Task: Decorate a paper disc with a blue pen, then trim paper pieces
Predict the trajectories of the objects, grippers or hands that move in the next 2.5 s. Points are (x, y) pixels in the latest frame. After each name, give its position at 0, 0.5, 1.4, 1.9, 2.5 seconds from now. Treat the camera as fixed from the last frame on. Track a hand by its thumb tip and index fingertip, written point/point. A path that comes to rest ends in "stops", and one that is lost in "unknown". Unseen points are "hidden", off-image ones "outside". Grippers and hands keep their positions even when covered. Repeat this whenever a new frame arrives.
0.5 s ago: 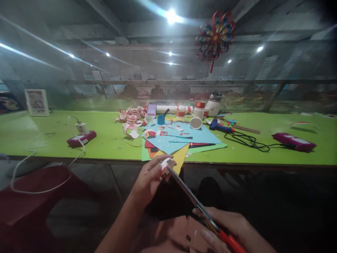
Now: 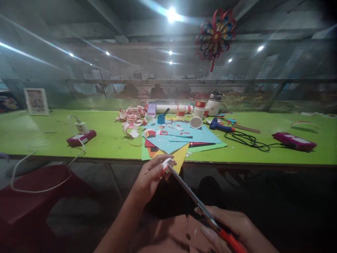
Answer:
red and yellow handled scissors: hidden (207, 216) hidden hidden (218, 196)
round paper cup base: (167, 167) (166, 168) (162, 170) (163, 171) (157, 167)
left hand: (163, 165)/(172, 157) (164, 168)/(171, 161) (155, 164)/(167, 159) (158, 165)/(170, 162) (150, 155)/(165, 157)

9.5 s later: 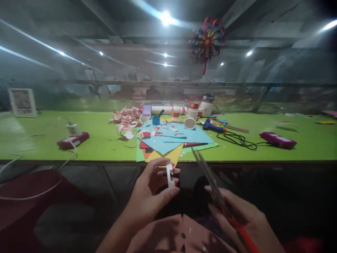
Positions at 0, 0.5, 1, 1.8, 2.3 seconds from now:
red and yellow handled scissors: (220, 200) hidden hidden (202, 208) (204, 210)
round paper cup base: (170, 176) (159, 163) (159, 163) (162, 167) (162, 166)
left hand: (178, 188)/(171, 163) (164, 171)/(156, 149) (162, 170)/(160, 149) (164, 172)/(161, 154) (166, 173)/(160, 155)

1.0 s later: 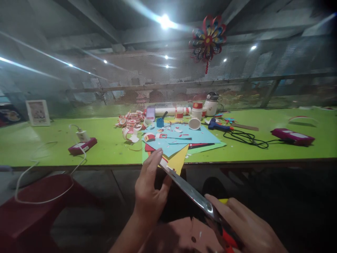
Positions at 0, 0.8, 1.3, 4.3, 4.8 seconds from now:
round paper cup base: (165, 166) (169, 170) (169, 169) (158, 163) (157, 163)
left hand: (168, 173)/(165, 152) (171, 175)/(166, 157) (172, 176)/(166, 158) (164, 167)/(154, 149) (161, 167)/(154, 150)

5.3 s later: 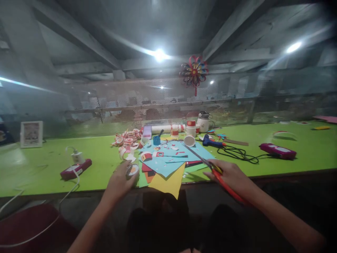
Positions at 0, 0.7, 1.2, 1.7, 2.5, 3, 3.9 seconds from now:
red and yellow handled scissors: (212, 167) (195, 156) (196, 158) (195, 157) (190, 153) (194, 157) (194, 157)
round paper cup base: (132, 170) (119, 154) (119, 156) stops
red and white paper cup: (190, 141) (190, 141) (190, 141) (190, 141) (190, 141) (190, 141) (181, 148)
left hand: (137, 172)/(132, 163) (122, 153)/(119, 150) unknown
right hand: (206, 171)/(205, 165) (194, 159)/(196, 155) (195, 160)/(196, 156) (195, 159)/(195, 155) (190, 154)/(190, 150) (192, 139)/(193, 136) (181, 146)/(180, 144)

